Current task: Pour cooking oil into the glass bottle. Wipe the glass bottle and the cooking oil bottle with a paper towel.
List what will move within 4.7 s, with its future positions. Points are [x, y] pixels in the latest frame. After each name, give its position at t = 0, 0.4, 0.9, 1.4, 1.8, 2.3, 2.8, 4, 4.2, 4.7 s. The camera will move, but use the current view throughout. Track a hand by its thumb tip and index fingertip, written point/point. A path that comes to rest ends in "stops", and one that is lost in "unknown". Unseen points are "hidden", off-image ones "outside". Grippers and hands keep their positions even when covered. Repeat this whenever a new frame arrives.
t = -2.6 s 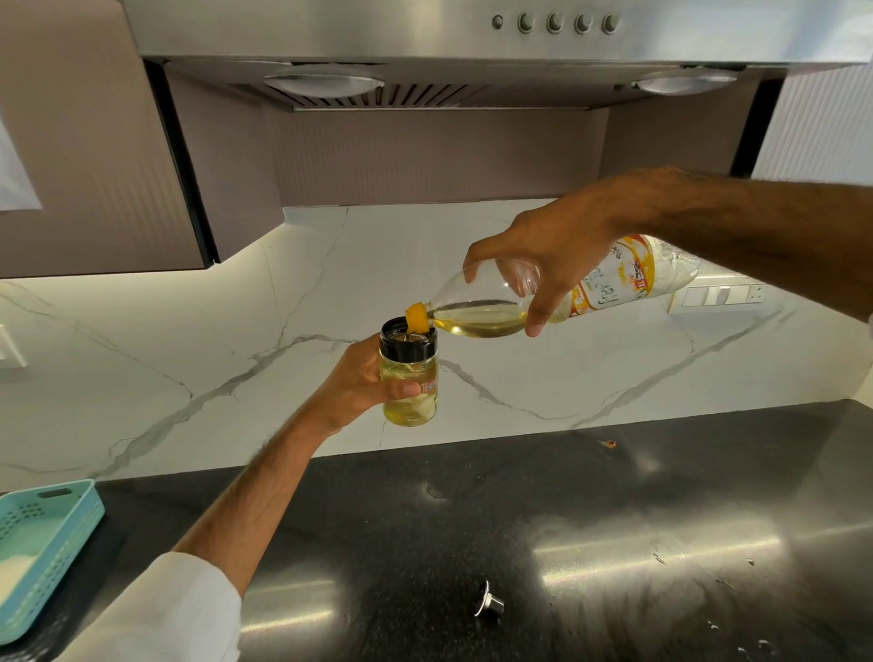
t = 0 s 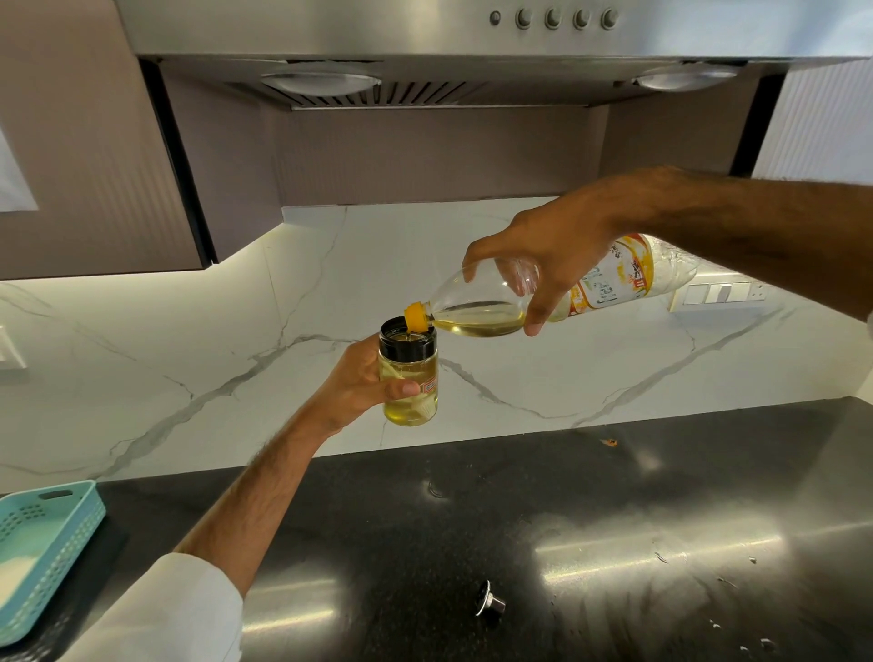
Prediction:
plastic cooking oil bottle: [561, 288] [560, 289] [563, 302] [564, 310] [563, 313] [563, 323] [557, 354] [525, 499] [524, 537] [530, 593]
small glass bottle: [408, 374] [408, 374] [408, 375] [409, 377] [409, 379] [411, 380] [412, 385] [425, 493] [431, 540] [440, 604]
left hand: [424, 376]/[420, 341] [423, 377]/[419, 341] [425, 378]/[421, 342] [424, 380]/[422, 343] [426, 382]/[422, 345] [427, 383]/[423, 346] [429, 390]/[422, 352] [449, 516]/[430, 472] [456, 568]/[436, 525] [469, 637]/[441, 589]
right hand: [515, 331]/[468, 282] [514, 332]/[468, 281] [522, 337]/[475, 286] [522, 344]/[477, 293] [524, 343]/[477, 295] [524, 358]/[482, 300] [521, 377]/[485, 316] [509, 512]/[515, 447] [510, 558]/[520, 492] [519, 624]/[531, 548]

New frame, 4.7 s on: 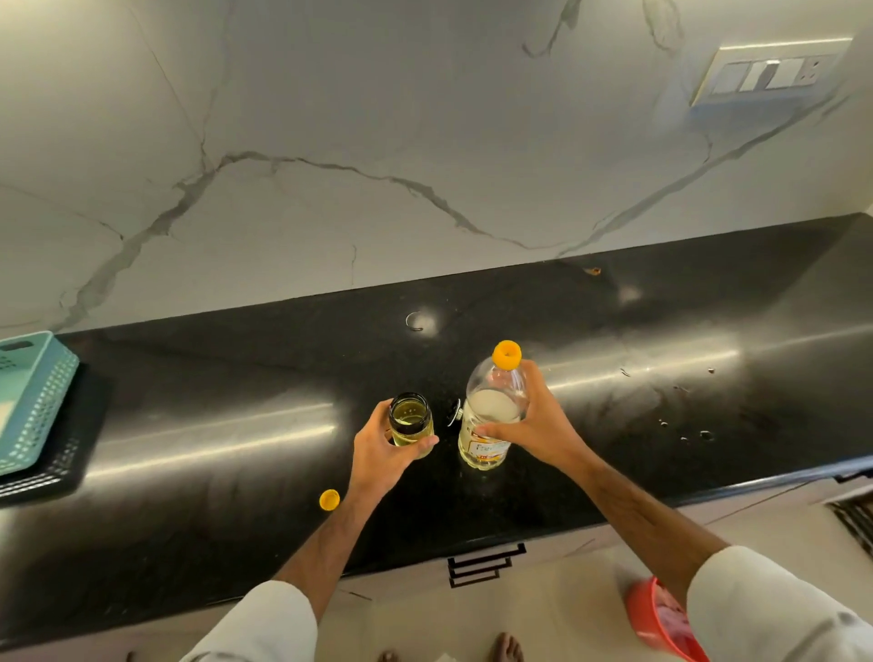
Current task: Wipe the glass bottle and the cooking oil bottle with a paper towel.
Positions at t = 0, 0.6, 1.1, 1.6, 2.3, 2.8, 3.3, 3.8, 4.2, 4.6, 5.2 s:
small glass bottle: [409, 422] [404, 435] [404, 434] [409, 446] stops
yellow bottle cap: [329, 500] [329, 500] [329, 500] [329, 497] [330, 493] [410, 396] [517, 327] [503, 345] stops
left hand: [437, 445]/[411, 409] [429, 459]/[405, 423] [429, 461]/[404, 420] [365, 494]/[346, 445] [349, 502]/[339, 485] [417, 413]/[406, 386] [503, 384]/[493, 330] [507, 381]/[498, 347] [509, 381]/[501, 346] [508, 383]/[501, 348] [504, 408]/[491, 358]
right hand: [483, 434]/[498, 372] [486, 425]/[495, 362] [484, 431]/[500, 365] [492, 501]/[493, 481] [391, 509]/[384, 493] [426, 396]/[416, 387] [514, 340]/[516, 316] [505, 345]/[493, 336] [496, 352]/[494, 333] [498, 348]/[506, 338] [509, 419]/[513, 360]

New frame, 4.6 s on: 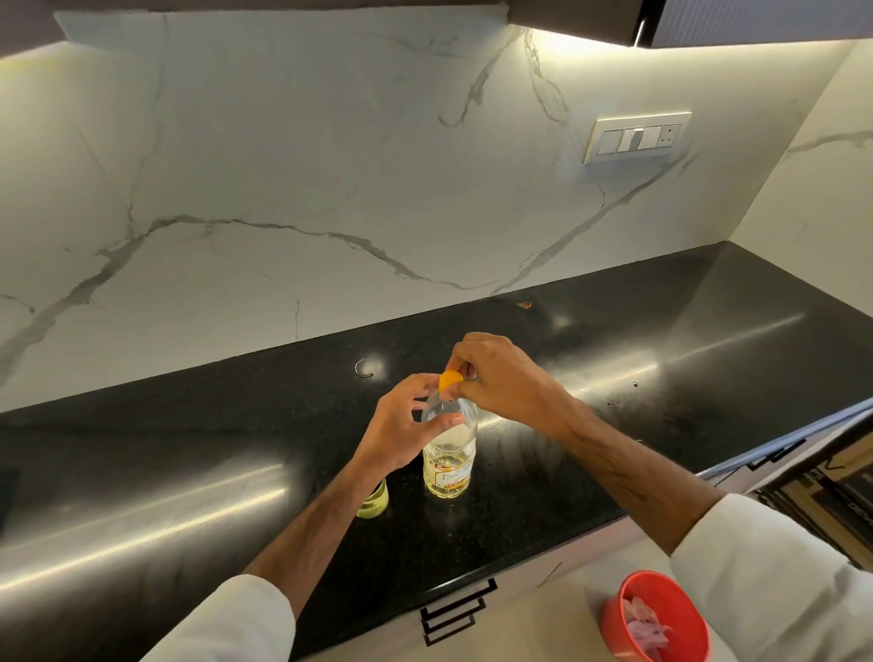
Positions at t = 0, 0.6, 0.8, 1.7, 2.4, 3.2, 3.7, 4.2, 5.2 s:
plastic cooking oil bottle: [450, 442] [448, 441] [464, 428] [510, 417] stops
yellow bottle cap: [450, 381] [451, 381] [472, 370] [512, 360] stops
black spout lid: [415, 450] [415, 450] [415, 450] [415, 450] [413, 452] [363, 451] [353, 471] stops
left hand: [458, 417]/[449, 385] [457, 442]/[440, 395] [476, 431]/[458, 382] [393, 448]/[385, 415] [367, 504]/[352, 456] [372, 500]/[354, 463] [373, 498]/[354, 461] [376, 505]/[354, 462] [360, 500]/[344, 464]
right hand: [446, 386]/[452, 375] [463, 452]/[461, 394] [482, 438]/[482, 384] [454, 494]/[439, 479] [421, 464]/[419, 443] [376, 458]/[369, 442] [358, 467]/[349, 455] [356, 480]/[353, 441] [377, 477]/[370, 447]

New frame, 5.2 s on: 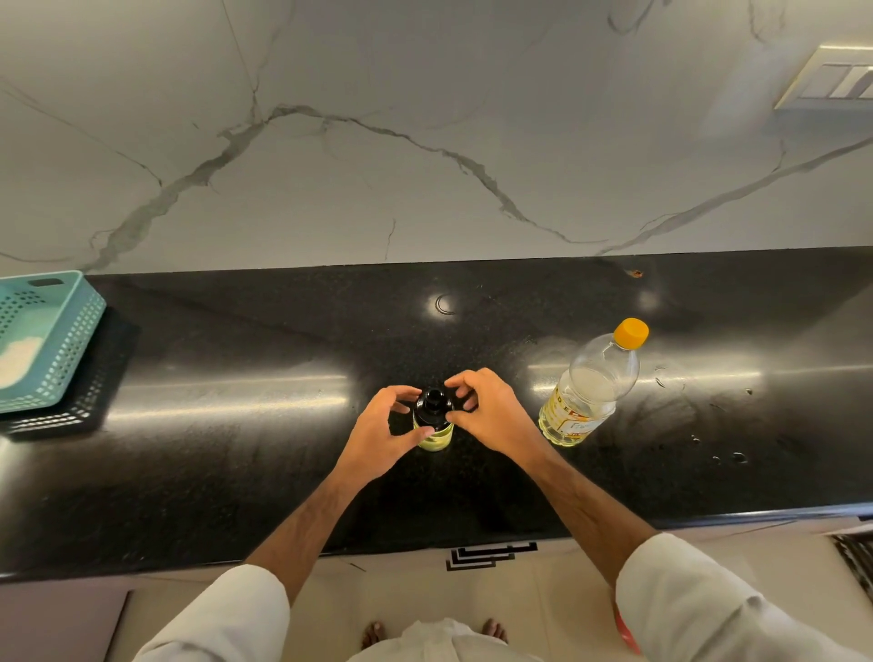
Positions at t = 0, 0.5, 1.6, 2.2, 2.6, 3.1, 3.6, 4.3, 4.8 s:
white paper towel: [18, 360] [18, 360] [18, 360] [18, 360] [18, 360] [18, 360] [18, 360] [14, 363] outside
left hand: [428, 432]/[418, 394] [436, 433]/[424, 393] [432, 436]/[419, 394] [270, 484]/[265, 449] [54, 484]/[49, 451] outside outside outside outside
right hand: [450, 415]/[447, 384] [435, 403]/[429, 388] [470, 420]/[474, 392] [313, 482]/[309, 433] [144, 462]/[140, 432] [22, 396]/[17, 383] [10, 361]/[1, 361] [13, 375]/[17, 375] outside

